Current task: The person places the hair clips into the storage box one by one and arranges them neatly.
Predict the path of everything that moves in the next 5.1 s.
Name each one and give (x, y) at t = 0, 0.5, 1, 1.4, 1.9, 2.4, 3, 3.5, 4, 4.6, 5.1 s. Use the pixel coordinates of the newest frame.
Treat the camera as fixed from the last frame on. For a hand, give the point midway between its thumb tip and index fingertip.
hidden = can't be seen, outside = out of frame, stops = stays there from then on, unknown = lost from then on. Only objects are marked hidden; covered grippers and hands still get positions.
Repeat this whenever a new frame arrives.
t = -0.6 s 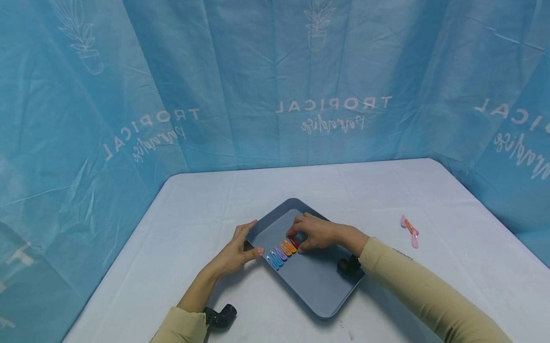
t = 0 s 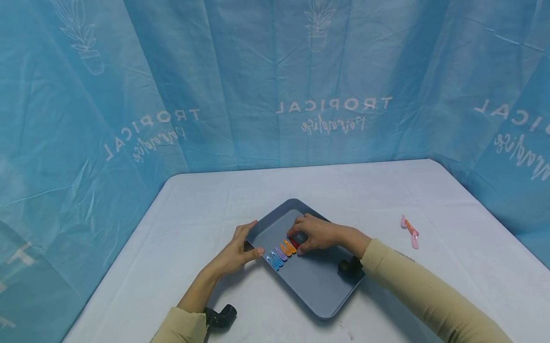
right hand: (286, 244) (291, 233) (317, 218) (342, 214) (377, 219) (394, 230) (402, 236) stops

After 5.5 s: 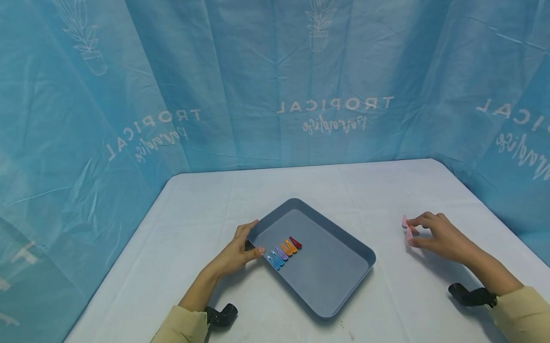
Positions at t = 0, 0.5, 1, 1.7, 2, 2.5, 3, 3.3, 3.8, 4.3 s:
light pink hair clip: (409, 235) (387, 223) (359, 218) (324, 221) (318, 223) (309, 225) (304, 230) (301, 235) stops
right hand: (400, 232) (378, 223) (351, 218) (316, 221) (310, 223) (301, 225) (296, 230) (293, 233) (291, 237) (291, 239)

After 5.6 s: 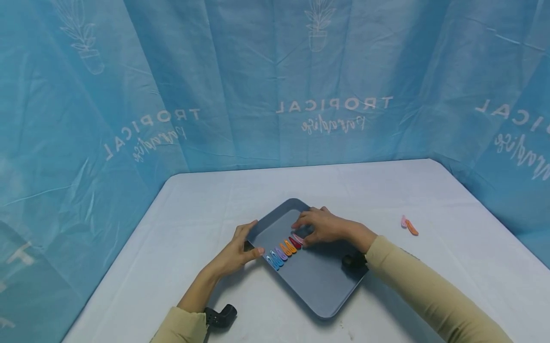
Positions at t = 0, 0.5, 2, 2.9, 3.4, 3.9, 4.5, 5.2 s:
light pink hair clip: (403, 222) (403, 222) hidden (403, 220) (403, 221) (403, 221) (401, 218) (363, 206)
right hand: (291, 236) (298, 224) (379, 208) (394, 218) (395, 220) (394, 220) (393, 217) (357, 208)

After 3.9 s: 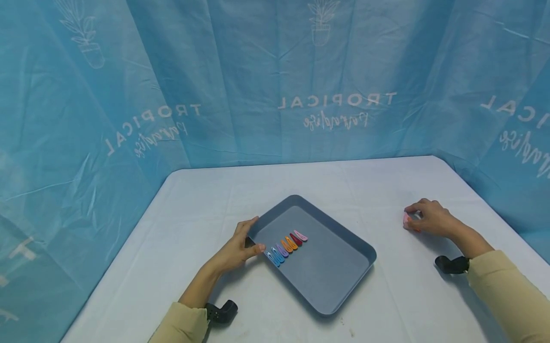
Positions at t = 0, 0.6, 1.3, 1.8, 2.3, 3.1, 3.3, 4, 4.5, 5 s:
light pink hair clip: (406, 218) (403, 216) (366, 203) (333, 207) (316, 215) (307, 225) (306, 227) stops
right hand: (396, 217) (395, 215) (359, 205) (327, 208) (309, 216) (299, 225) (299, 227) stops

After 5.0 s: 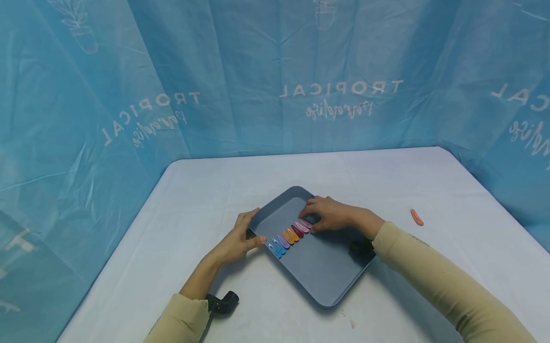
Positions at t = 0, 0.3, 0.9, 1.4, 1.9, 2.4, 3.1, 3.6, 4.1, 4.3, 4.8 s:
orange hair clip: (417, 217) (417, 217) (417, 217) (417, 217) (417, 217) (417, 217) (417, 217) (416, 216) (415, 213) (411, 209) (386, 203)
right hand: (299, 223) (304, 218) (337, 202) (368, 201) (389, 207) (401, 209) (407, 216) (405, 216) (404, 212) (401, 208) (378, 204)

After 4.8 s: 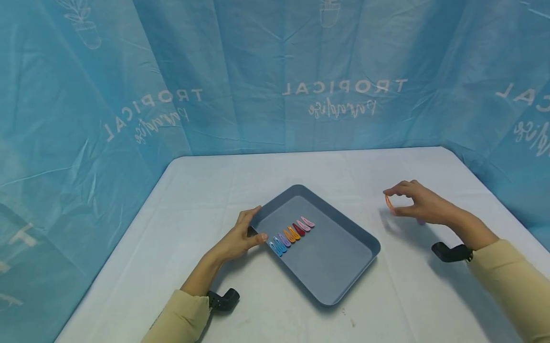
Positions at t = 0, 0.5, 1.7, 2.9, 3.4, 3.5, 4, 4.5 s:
orange hair clip: (389, 203) (363, 202) (322, 211) (313, 218) stops
right hand: (381, 203) (354, 201) (312, 211) (304, 219) (303, 219) (302, 219) (306, 215) (319, 204)

